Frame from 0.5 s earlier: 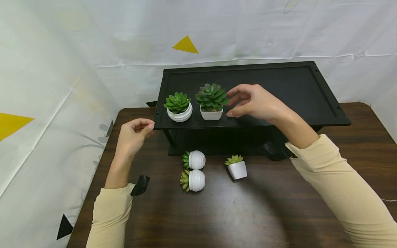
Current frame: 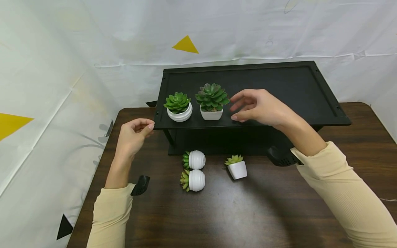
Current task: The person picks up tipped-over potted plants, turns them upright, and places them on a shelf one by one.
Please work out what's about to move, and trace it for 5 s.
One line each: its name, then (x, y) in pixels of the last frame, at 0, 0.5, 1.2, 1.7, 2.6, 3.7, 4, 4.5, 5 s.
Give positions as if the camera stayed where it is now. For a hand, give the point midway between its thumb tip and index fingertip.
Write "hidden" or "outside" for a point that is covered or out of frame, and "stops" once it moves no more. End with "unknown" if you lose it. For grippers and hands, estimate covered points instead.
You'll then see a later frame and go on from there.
right hand: (231, 110) (237, 119) (240, 129) (242, 138) (244, 155) (238, 164) stops

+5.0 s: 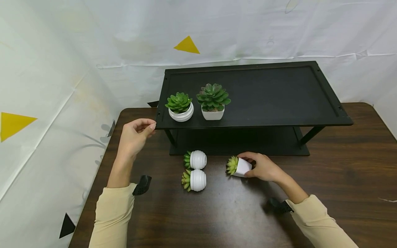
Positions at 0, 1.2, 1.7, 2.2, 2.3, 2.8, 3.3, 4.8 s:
yellow-green succulent in square white pot: (239, 167) (238, 165) (237, 166) (238, 167) (238, 167) (239, 166) (240, 166) (248, 166)
right hand: (240, 164) (236, 164) (236, 164) (236, 164) (236, 164) (237, 163) (240, 163) (253, 165)

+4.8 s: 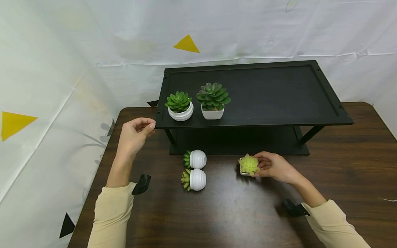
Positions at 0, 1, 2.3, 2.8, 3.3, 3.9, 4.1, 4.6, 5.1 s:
yellow-green succulent in square white pot: (248, 165) (248, 166) (250, 165) (253, 164) (257, 156) (259, 146) (259, 140) (259, 126) (254, 117)
right hand: (253, 164) (251, 165) (253, 165) (257, 165) (260, 158) (262, 147) (263, 142) (265, 127) (259, 119)

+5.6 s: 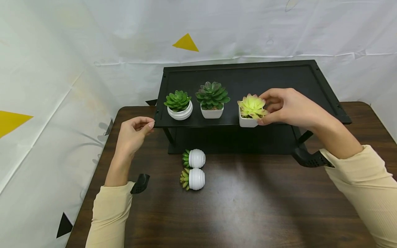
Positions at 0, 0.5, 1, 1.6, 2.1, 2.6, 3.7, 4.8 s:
yellow-green succulent in square white pot: (251, 112) (247, 106) (245, 103) stops
right hand: (255, 113) (252, 108) (250, 105) (249, 103) (249, 103) (248, 103) (260, 111) (255, 129)

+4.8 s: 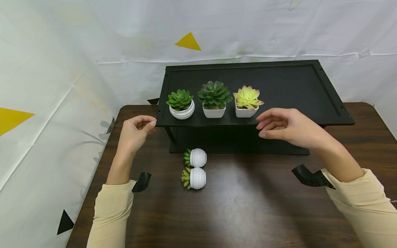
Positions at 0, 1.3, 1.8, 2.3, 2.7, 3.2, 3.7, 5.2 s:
right hand: (257, 129) (222, 153) (210, 164) (202, 170) (199, 173) (197, 174) (195, 175) (203, 177)

